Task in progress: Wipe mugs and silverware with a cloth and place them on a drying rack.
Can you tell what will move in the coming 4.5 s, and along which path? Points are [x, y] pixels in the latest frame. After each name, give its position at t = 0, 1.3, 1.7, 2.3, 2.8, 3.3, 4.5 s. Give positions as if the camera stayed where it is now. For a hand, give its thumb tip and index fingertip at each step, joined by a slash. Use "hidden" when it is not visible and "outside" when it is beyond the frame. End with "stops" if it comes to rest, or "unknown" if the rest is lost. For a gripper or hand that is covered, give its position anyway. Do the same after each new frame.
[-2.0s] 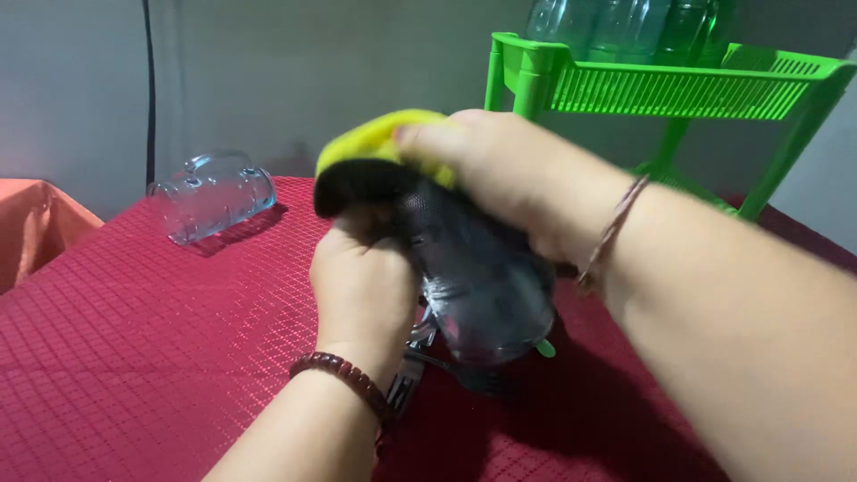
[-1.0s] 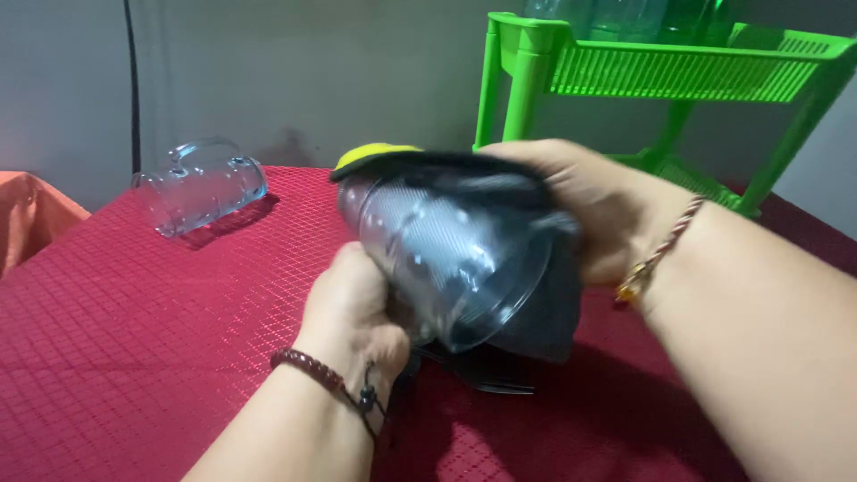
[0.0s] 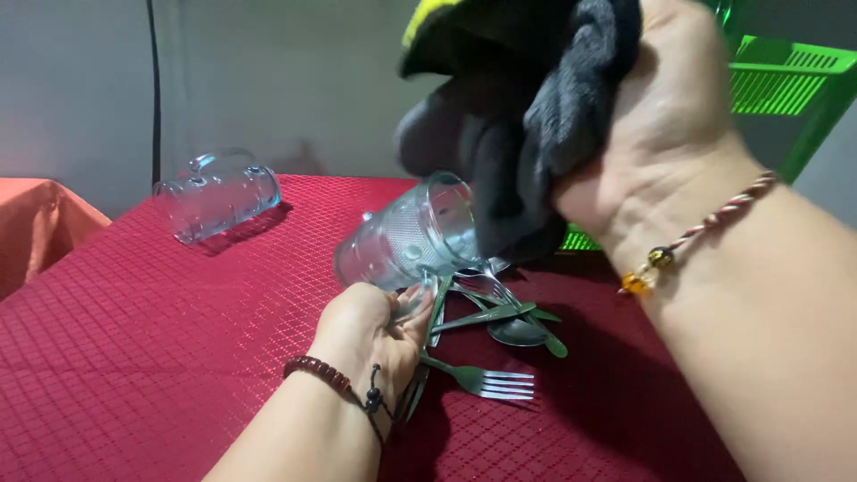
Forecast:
clear glass mug: [408, 234] [402, 230] [434, 236] [438, 231] [452, 238] [447, 240] [446, 246]
gray and yellow cloth: [522, 107] [473, 212] [503, 257] [484, 264] [504, 237] [489, 262] [547, 317]
left hand: [393, 297]/[410, 288] [378, 274]/[398, 265] [395, 257]/[419, 258] [399, 261]/[411, 255] [415, 276]/[432, 272] [414, 267]/[420, 253] [439, 263]/[428, 244]
right hand: [589, 14]/[561, 36] [479, 272]/[442, 277] [475, 259]/[457, 245] [463, 223]/[443, 219] [499, 281]/[484, 268] [486, 245]/[470, 249] [449, 191]/[453, 172]

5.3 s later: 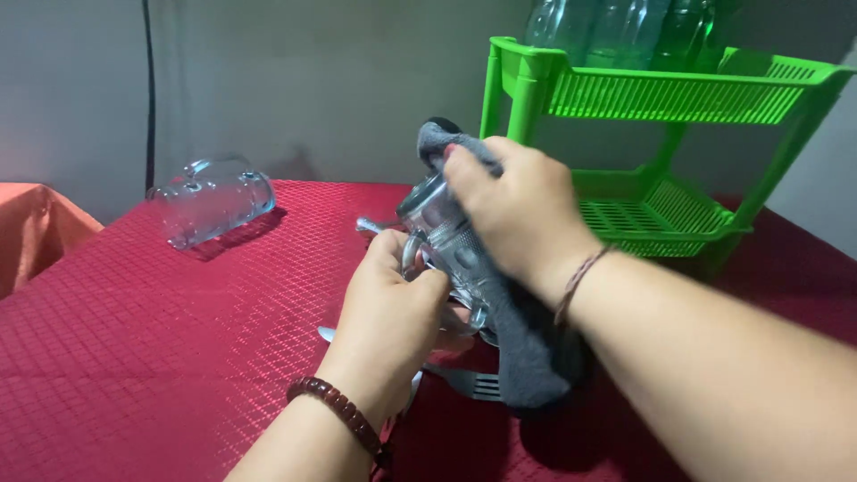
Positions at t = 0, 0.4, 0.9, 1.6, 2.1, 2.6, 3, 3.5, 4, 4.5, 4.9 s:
clear glass mug: [455, 252] [480, 281] [469, 273] [473, 250] [473, 269] [466, 251] [460, 238] [444, 251] [430, 263] [418, 275] [424, 276]
gray and yellow cloth: [522, 301] [561, 310] [526, 309] [538, 280] [536, 308] [468, 225] [537, 293] [445, 254] [446, 261] [489, 327] [481, 327]
left hand: [446, 274]/[439, 251] [474, 263]/[470, 233] [461, 272]/[457, 237] [473, 266]/[470, 232] [469, 262]/[465, 239] [428, 232]/[464, 224] [441, 267]/[434, 248] [428, 277]/[428, 256] [430, 292]/[443, 274] [427, 302]/[418, 277] [418, 310]/[412, 282]
right hand: [444, 162]/[449, 176] [433, 189]/[428, 175] [425, 203]/[431, 176] [442, 127]/[448, 155] [426, 201]/[440, 159] [387, 267]/[383, 200] [487, 163]/[490, 196] [407, 279]/[402, 217] [374, 295]/[380, 235] [410, 223]/[427, 209] [401, 291]/[424, 206]

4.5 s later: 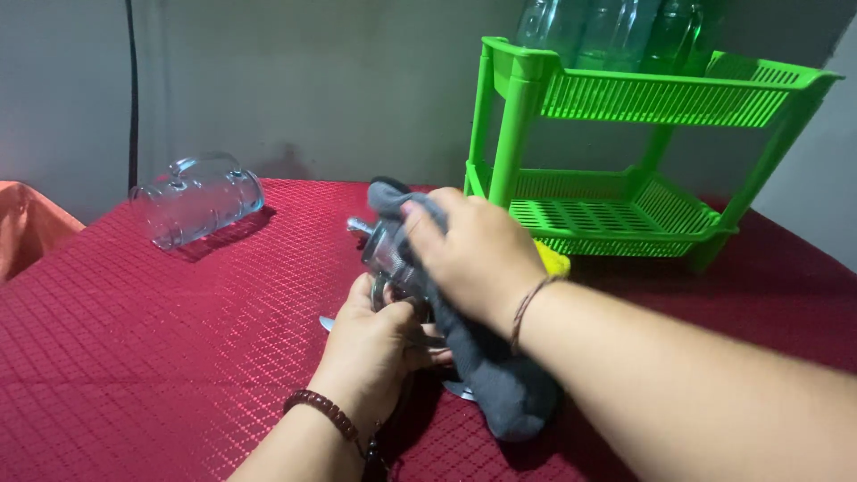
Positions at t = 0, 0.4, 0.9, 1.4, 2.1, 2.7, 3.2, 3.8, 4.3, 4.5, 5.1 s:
gray and yellow cloth: [479, 328] [472, 329] [506, 334] [471, 353] [486, 349] [476, 334] [460, 353] [467, 344] [472, 328] [458, 349] [449, 332]
right hand: [401, 223]/[419, 208] [392, 292]/[416, 205] [436, 230]/[448, 232] [386, 280]/[381, 218] [416, 248]/[425, 221] [418, 216]/[435, 230] [374, 269]/[393, 209] [400, 240]/[412, 203] [418, 203]/[437, 227] [371, 261]/[402, 207] [364, 263]/[380, 211]

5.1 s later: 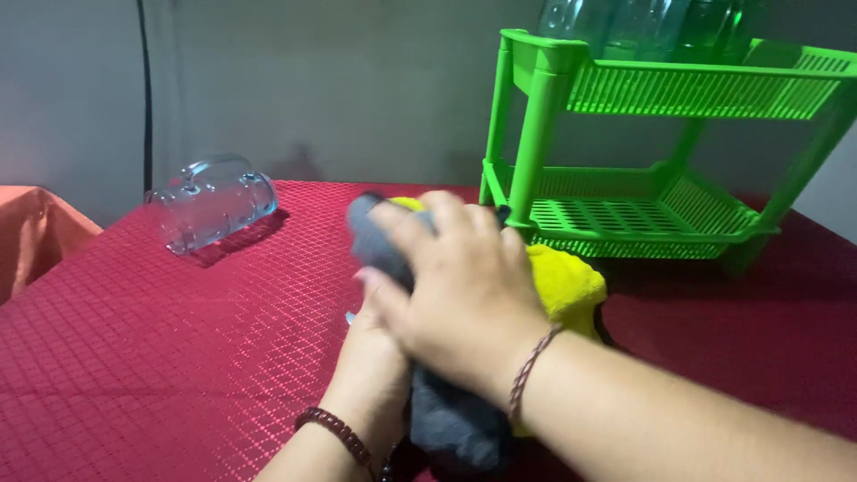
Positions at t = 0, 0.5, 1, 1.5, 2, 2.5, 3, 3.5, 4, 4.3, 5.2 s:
clear glass mug: [425, 260] [420, 259] [417, 261] [413, 265] [410, 269] [406, 272] [419, 262] [414, 269] [409, 277] stops
gray and yellow cloth: [475, 335] [485, 323] [489, 323] [474, 351] [484, 325] [477, 331] [490, 317] [468, 346] [491, 322] [481, 338] [483, 349]
left hand: [430, 293]/[436, 268] [443, 315]/[431, 279] [435, 312]/[429, 274] [408, 283]/[434, 274] [415, 283]/[431, 263] [439, 294]/[433, 270] [441, 307]/[432, 279] [414, 275]/[431, 266] [403, 276]/[443, 269] [430, 300]/[430, 270] [435, 299]/[441, 273]
right hand: [385, 261]/[402, 205] [425, 193]/[448, 214] [418, 222]/[428, 217] [381, 264]/[397, 204] [381, 277]/[385, 209] [403, 224]/[436, 201] [410, 218]/[412, 208] [355, 289]/[373, 212] [359, 294]/[386, 222] [394, 232]/[403, 203] [385, 255]/[406, 213]

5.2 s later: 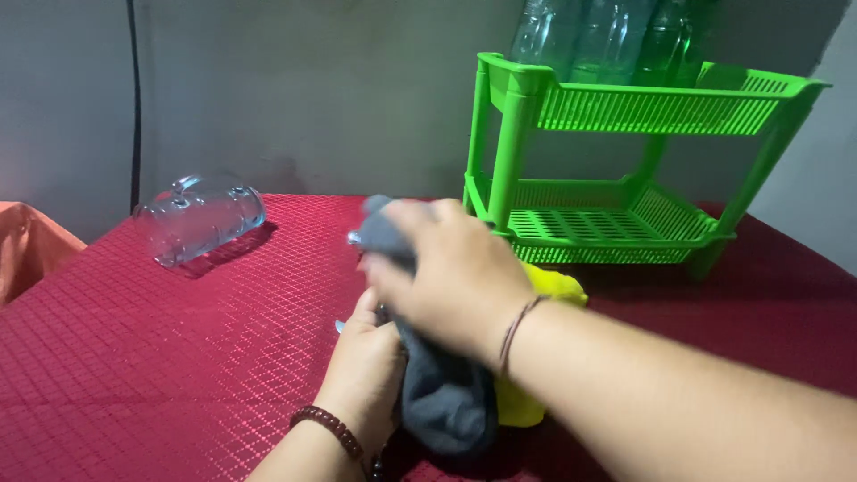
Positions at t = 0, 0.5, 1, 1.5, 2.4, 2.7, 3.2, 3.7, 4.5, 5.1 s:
clear glass mug: [393, 281] [392, 279] [481, 256] [518, 87] [626, 17] [622, 29] [610, 41] [603, 42] stops
clear glass mug: [201, 220] [201, 220] [201, 220] [201, 220] [201, 220] [201, 220] [201, 220] [201, 220] [225, 218] [211, 252]
gray and yellow cloth: [466, 348] [474, 324] [541, 326] [548, 357] [529, 358] [530, 357] [523, 358] [519, 358] [518, 361] [525, 364]
left hand: [421, 303]/[428, 279] [417, 325]/[407, 290] [437, 301]/[435, 270] [468, 135]/[463, 107] [631, 10]/outside [619, 35]/[583, 4] [601, 46]/[562, 27] [410, 140]/[398, 97] [214, 219]/[180, 179] [187, 221]/[176, 230]
right hand: [375, 262]/[395, 222] [389, 240]/[400, 217] [558, 209]/[515, 233] [579, 284]/[552, 294] [551, 326]/[542, 316] [552, 329]/[541, 321] [547, 327]/[536, 314] [538, 326]/[533, 311] [538, 323]/[527, 306] [545, 322]/[535, 307]

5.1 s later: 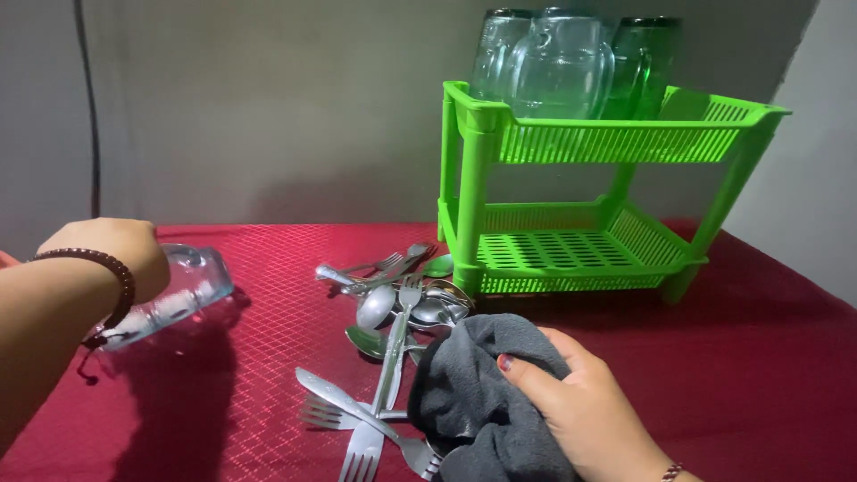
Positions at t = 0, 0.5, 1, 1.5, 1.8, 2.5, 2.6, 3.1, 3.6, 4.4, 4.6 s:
clear glass mug: [161, 295] [223, 258] [343, 323] [354, 309] [320, 340] [293, 325] [297, 324] [319, 315] [323, 325] [301, 352] hidden
gray and yellow cloth: [489, 402] [489, 398] [462, 290] [460, 351] [413, 346] [411, 367] [398, 364] [425, 368] [428, 363] [416, 362] [397, 356]
left hand: [135, 263]/[125, 272] [167, 276]/[173, 277] [417, 348]/[409, 329] [413, 357]/[385, 344] [403, 340]/[412, 325] [388, 335]/[388, 324] [370, 328]/[391, 312] [389, 335]/[380, 335] [397, 340]/[389, 338] [395, 335]/[399, 318] [366, 327]/[392, 311]
right hand: [507, 357]/[499, 339] [507, 351]/[497, 337] [373, 260]/[379, 233] [365, 243]/[399, 208] [332, 346]/[330, 262] [330, 302]/[371, 233] [324, 335]/[342, 245] [352, 272]/[388, 232] [357, 263]/[383, 240] [337, 274]/[375, 226] [307, 348]/[309, 275]

